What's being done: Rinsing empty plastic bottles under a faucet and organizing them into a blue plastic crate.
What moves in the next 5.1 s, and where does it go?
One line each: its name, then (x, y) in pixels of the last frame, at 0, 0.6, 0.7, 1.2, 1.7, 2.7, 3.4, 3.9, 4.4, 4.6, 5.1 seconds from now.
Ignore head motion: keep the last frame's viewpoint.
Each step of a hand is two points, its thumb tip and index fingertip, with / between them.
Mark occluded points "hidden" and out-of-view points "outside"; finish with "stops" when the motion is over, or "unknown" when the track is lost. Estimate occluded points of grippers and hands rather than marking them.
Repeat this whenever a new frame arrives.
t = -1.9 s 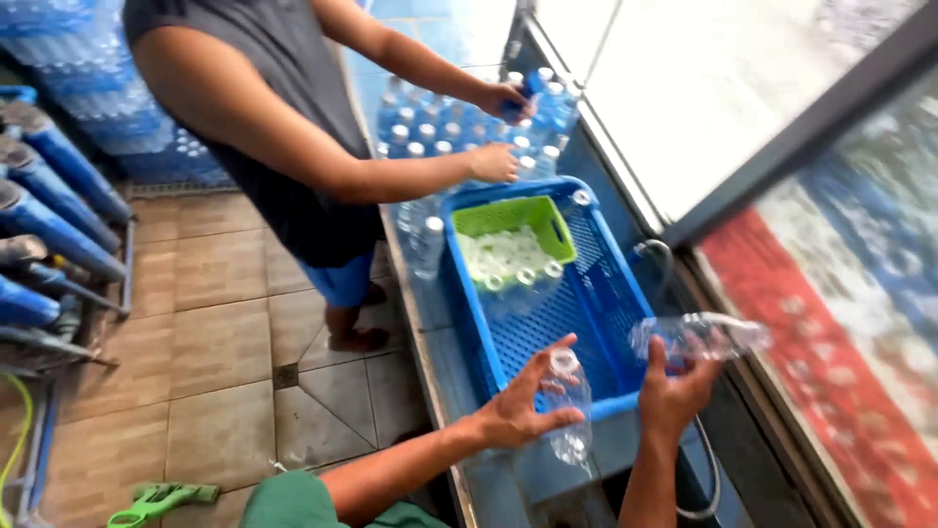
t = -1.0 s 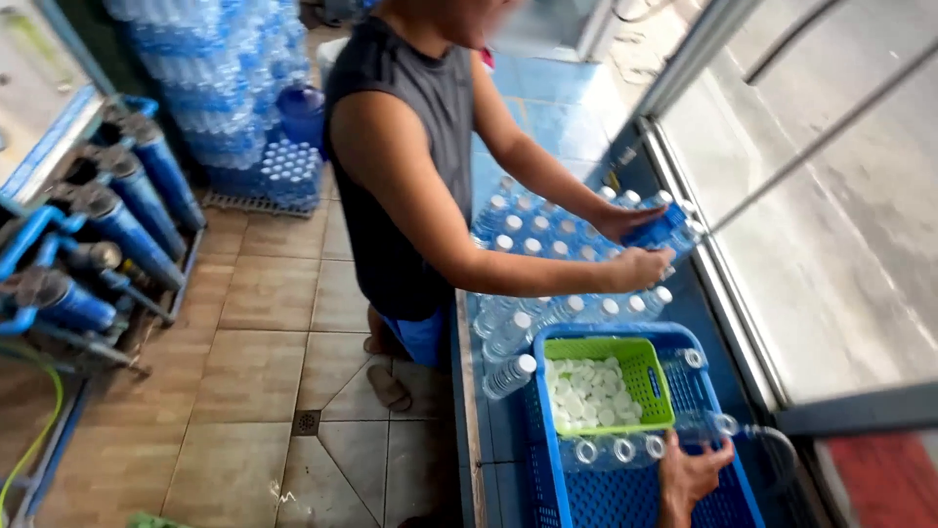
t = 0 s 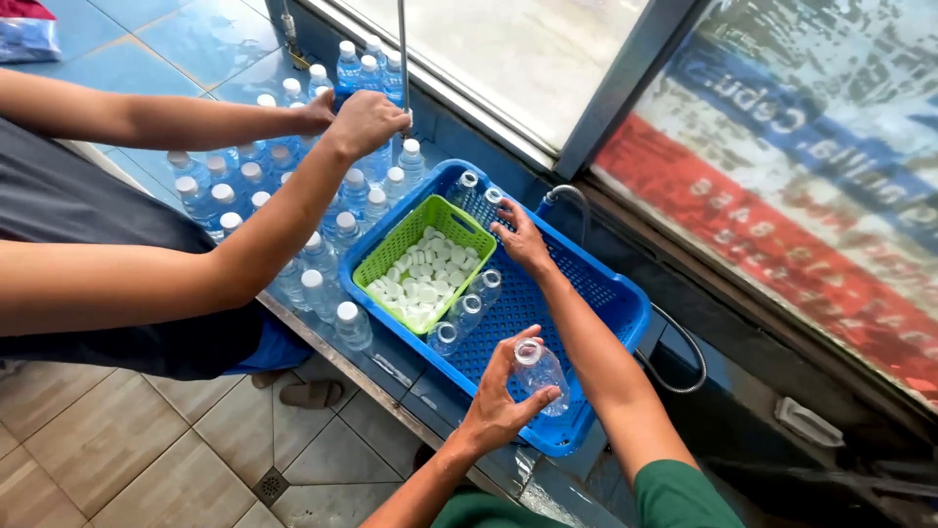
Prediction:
clear plastic bottle: (491, 210) (462, 207) stops
clear plastic bottle: (541, 377) (539, 329) (548, 324) (504, 230) (474, 224) stops
clear plastic bottle: hidden hidden hidden hidden hidden outside (772, 475) (784, 474) (652, 485) (639, 477) (656, 469)
clear plastic bottle: hidden hidden hidden hidden hidden hidden hidden outside (746, 458) (784, 452) (720, 448)
left hand: (554, 386)/(537, 329) (554, 342)/(524, 282) (558, 336)/(533, 276) (530, 418)/(530, 374) (573, 426)/(588, 392) outside (787, 494)/(771, 456) (804, 475)/(779, 418) (674, 461)/(659, 466) (652, 455)/(632, 444) (677, 457)/(668, 419)
right hand: (488, 223)/(496, 197) (557, 330)/(549, 272) (555, 343)/(547, 295) (498, 225)/(501, 208) (608, 346)/(620, 321) outside outside outside (767, 455)/(785, 457) (806, 458)/(828, 467) (773, 491)/(745, 495)

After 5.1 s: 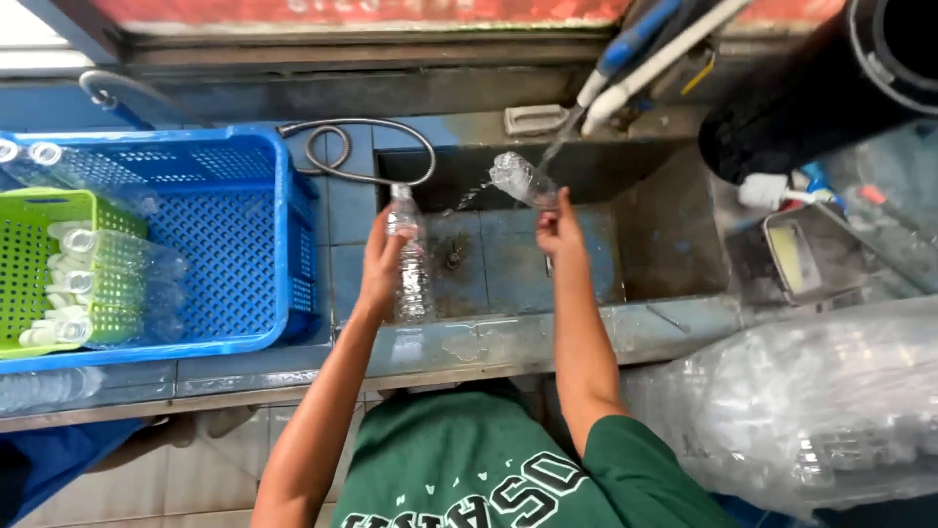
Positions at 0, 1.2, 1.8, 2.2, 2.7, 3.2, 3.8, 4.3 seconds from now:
clear plastic bottle: (407, 255) (145, 339) (148, 326) (165, 238) (192, 177) (154, 182) hidden hidden
clear plastic bottle: (523, 182) (257, 186) (140, 216) (157, 217) (157, 217) (157, 217) hidden hidden
yellow valve handle: (698, 75) hidden hidden hidden hidden hidden (735, 89) hidden
left hand: (411, 232)/(399, 205) (170, 330)/(101, 328) (177, 319)/(119, 304) (200, 265)/(119, 245) (287, 246)/(250, 225) (263, 259)/(241, 248) (349, 259)/(356, 244) (571, 176)/(576, 164)
right hand: (564, 184)/(553, 204) (261, 131)/(267, 130) (105, 225)/(113, 198) (203, 253)/(180, 213) (207, 216)/(213, 185) (206, 225)/(188, 184) (748, 94)/(709, 96) (703, 97)/(696, 90)

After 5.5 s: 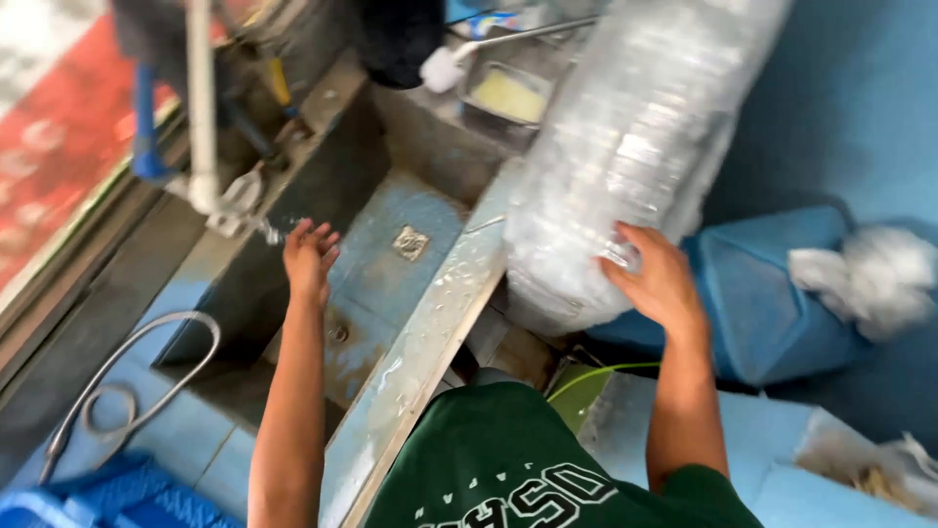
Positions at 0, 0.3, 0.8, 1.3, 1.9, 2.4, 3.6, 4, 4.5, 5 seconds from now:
clear plastic bottle: (627, 220) (688, 214) (310, 266) (289, 208) (304, 248) (281, 247) (225, 383) (238, 426) (266, 450) (218, 487)
clear plastic bottle: hidden hidden hidden hidden (653, 160) (705, 152) (264, 233) (290, 235) (279, 256) (255, 273)
yellow valve handle: (278, 81) (278, 81) (278, 81) (276, 48) (281, 77) stops
left hand: (315, 230)/(309, 220) (415, 257)/(422, 227) (334, 261)/(309, 254) (316, 220)/(277, 205) (283, 223)/(280, 226) (261, 241)/(304, 236) (260, 383)/(197, 380) (222, 420)/(180, 422) (228, 444)/(217, 422) (182, 492)/(153, 470)
right hand: (603, 260)/(616, 228) (663, 262)/(708, 222) (282, 115)/(306, 84) (281, 56)/(284, 35) (653, 169)/(662, 139) (730, 157)/(739, 140) (278, 204)/(277, 181) (317, 179)/(325, 184) (315, 261)/(317, 266) (265, 279)/(258, 292)

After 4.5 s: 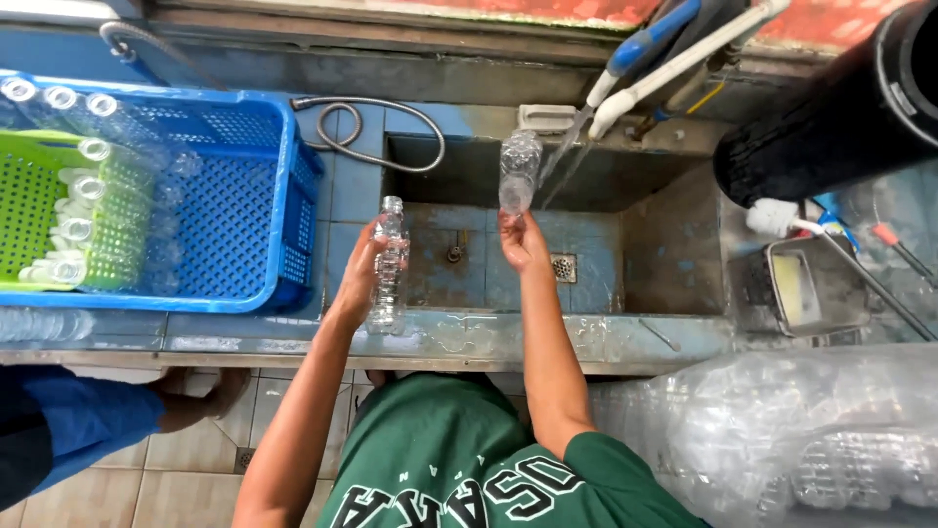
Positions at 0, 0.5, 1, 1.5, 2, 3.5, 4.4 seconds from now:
clear plastic bottle: (388, 264) (358, 252) (116, 253) (148, 271) hidden hidden hidden
clear plastic bottle: (517, 173) (523, 165) (239, 160) (153, 233) (149, 245) stops
clear plastic bottle: hidden hidden hidden hidden hidden (523, 186) (552, 171)
left hand: (387, 234)/(386, 212) (356, 227)/(351, 193) (163, 251)/(94, 227) (186, 280)/(126, 262) (177, 260)/(97, 250) (541, 206)/(521, 183) (572, 180)/(546, 153)
right hand: (520, 201)/(516, 204) (500, 175)/(482, 176) (254, 128)/(256, 97) (140, 241)/(114, 207) (252, 234)/(245, 194) (797, 467)/(847, 457) (764, 421)/(854, 391)

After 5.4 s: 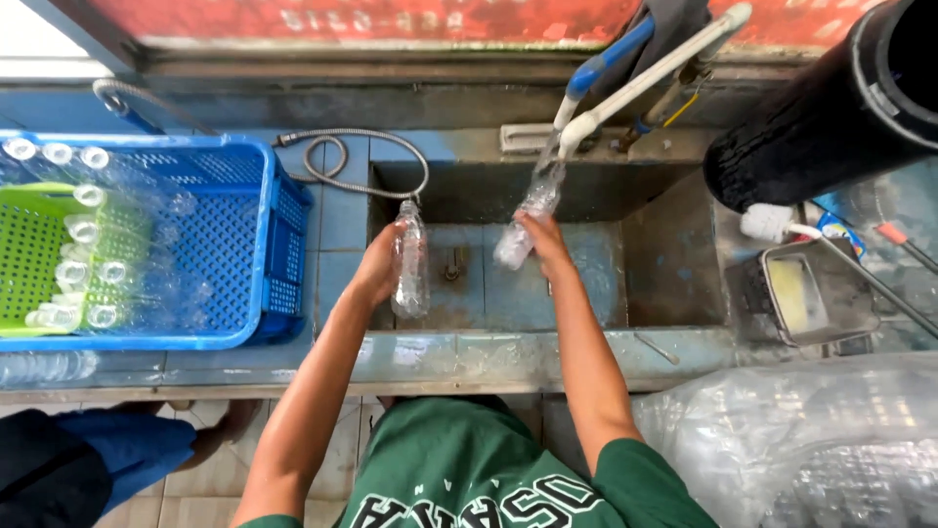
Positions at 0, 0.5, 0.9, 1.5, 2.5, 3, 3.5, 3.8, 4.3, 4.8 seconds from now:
clear plastic bottle: (410, 261) (414, 292) (368, 283) (132, 209) (162, 247) stops
clear plastic bottle: (531, 214) (533, 249) (504, 235) (207, 173) (186, 205) (166, 212) stops
clear plastic bottle: hidden hidden hidden hidden hidden hidden hidden hidden (844, 512) (794, 375)
left hand: (407, 222)/(415, 230) (409, 253)/(417, 267) (361, 239)/(369, 224) (163, 217)/(111, 185) (126, 241)/(109, 209) (119, 201)/(100, 184) (306, 219)/(294, 180) (509, 287)/(523, 269) (678, 389)/(713, 374) (790, 413)/(812, 367)
right hand: (518, 208)/(524, 212) (539, 221)/(522, 251) (515, 196)/(490, 231) (208, 198)/(210, 149) (194, 235)/(187, 192) (229, 246)/(223, 197) (891, 521)/(916, 506) (807, 494)/(879, 509) outside outside

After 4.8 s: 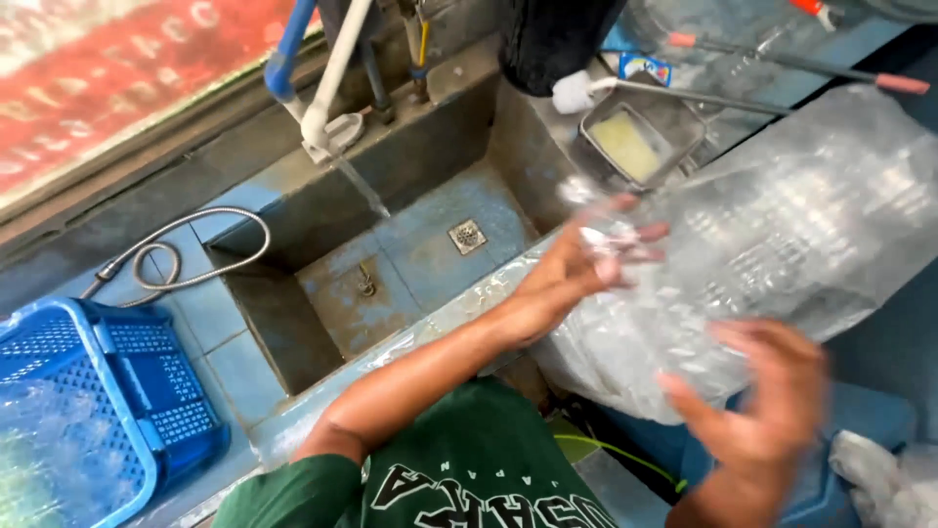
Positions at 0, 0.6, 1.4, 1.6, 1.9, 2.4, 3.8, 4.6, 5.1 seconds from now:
clear plastic bottle: (604, 223) (361, 179) (386, 208) (363, 206) (330, 225) (346, 322) outside hidden hidden
clear plastic bottle: hidden hidden (783, 339) (731, 298) (633, 220) (397, 159) (373, 266) outside hidden
left hand: (608, 261)/(621, 206) (373, 167)/(338, 150) (372, 182)/(383, 186) (363, 186)/(389, 198) (333, 200)/(368, 211) (314, 281)/(296, 274) outside outside unknown
right hand: (670, 376)/(739, 344) (702, 320)/(726, 301) (837, 355)/(848, 340) unknown

